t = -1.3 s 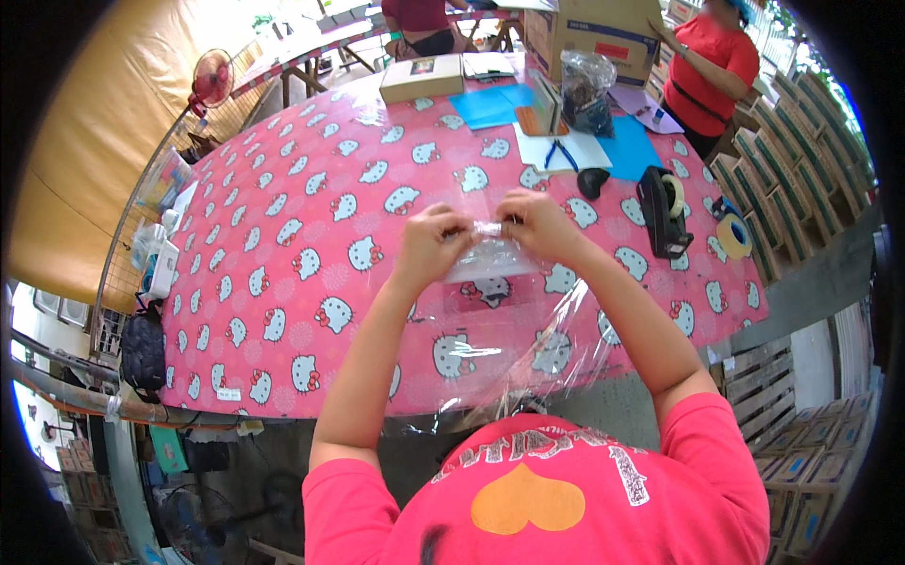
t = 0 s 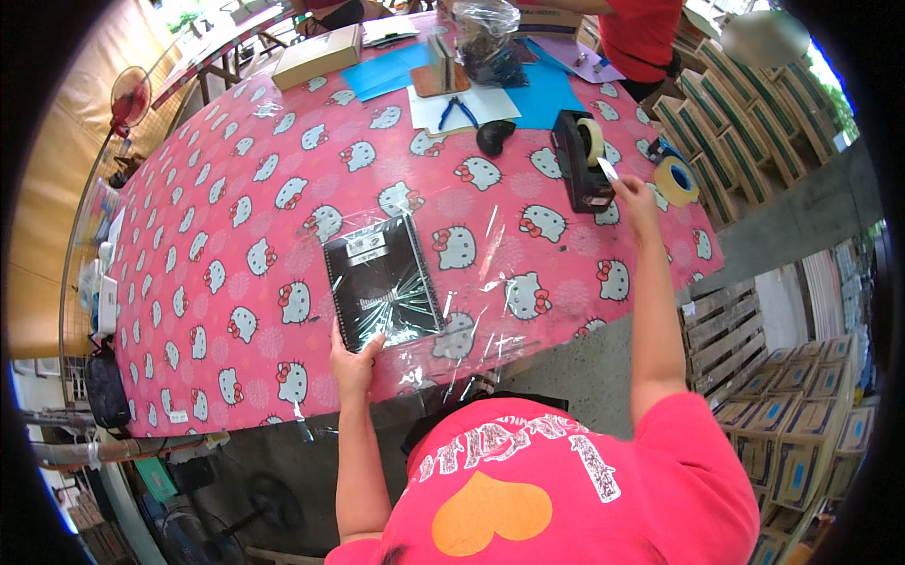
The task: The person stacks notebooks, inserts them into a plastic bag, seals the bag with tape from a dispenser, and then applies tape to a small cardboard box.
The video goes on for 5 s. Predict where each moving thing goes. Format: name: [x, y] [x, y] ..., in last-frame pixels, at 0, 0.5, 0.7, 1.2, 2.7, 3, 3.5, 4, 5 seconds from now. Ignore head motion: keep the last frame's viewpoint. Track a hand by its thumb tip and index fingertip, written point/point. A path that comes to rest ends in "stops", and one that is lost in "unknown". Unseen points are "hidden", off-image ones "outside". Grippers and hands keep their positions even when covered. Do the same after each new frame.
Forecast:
black spiral notebooks in clear wrap: [382, 282] [375, 288] [383, 285] [401, 278] outside hidden hidden hidden hidden
empty clear plastic bag: [474, 332] [474, 332] [474, 332] [474, 332] [474, 332] [399, 310] [350, 322] [354, 239] [359, 105]
left hand: [381, 338]/[345, 315] [389, 332]/[344, 312] [391, 330]/[348, 311] [377, 299]/[377, 291] [315, 352]/[287, 354] [308, 356]/[289, 357] [287, 316]/[319, 318] [308, 257]/[306, 243] [338, 145]/[289, 141]
right hand: [614, 184]/[613, 185] [405, 336]/[416, 313] [402, 319]/[407, 279] [432, 275]/[444, 243] [568, 242]/[567, 232] [508, 262]/[512, 256] [328, 359]/[325, 326] [461, 280]/[463, 248] [463, 53]/[473, 45]

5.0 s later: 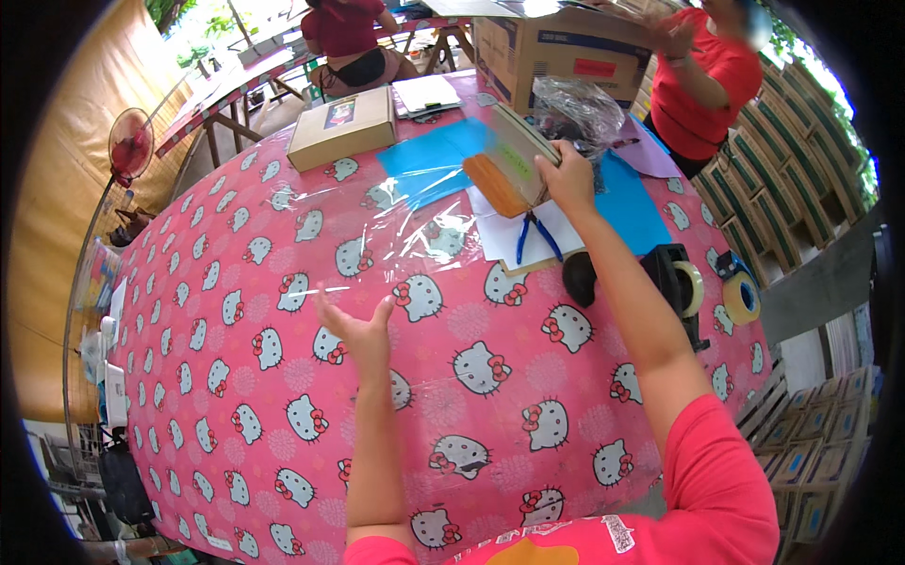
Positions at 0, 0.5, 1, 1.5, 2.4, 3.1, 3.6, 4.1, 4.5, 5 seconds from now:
empty clear plastic bag: [403, 226] [375, 237] stops
wooden stand with grey upright plates: [512, 162] [410, 499] [344, 519] [363, 515] stops
blue-handled pliers: [534, 233] [519, 232] [449, 442] [417, 519] stops
white wrapped package: hidden hidden hidden hidden hidden [548, 541] [517, 482] [489, 473] [439, 465] [439, 441]
black desktop tape dispenser: [676, 294] [676, 294] [676, 294] [676, 294] [676, 294] [676, 294] [676, 294] [669, 297] [528, 347] [506, 350]
left hand: [389, 297]/[319, 286] [396, 511]/[397, 488] [323, 524]/[329, 515] [349, 512]/[316, 473] [331, 550]/[300, 534] [340, 555]/[314, 541] [472, 501]/[420, 472] [513, 473]/[440, 439] [473, 469]/[405, 429] [558, 439]/[505, 421]
right hand: [538, 160]/[547, 146] [521, 231]/[539, 216] [467, 432]/[474, 424] [518, 497]/[516, 478] [505, 462]/[514, 452] outside/[565, 542] [625, 526]/[655, 472] [651, 342]/[676, 320] [523, 411]/[550, 373] [586, 306]/[578, 281]

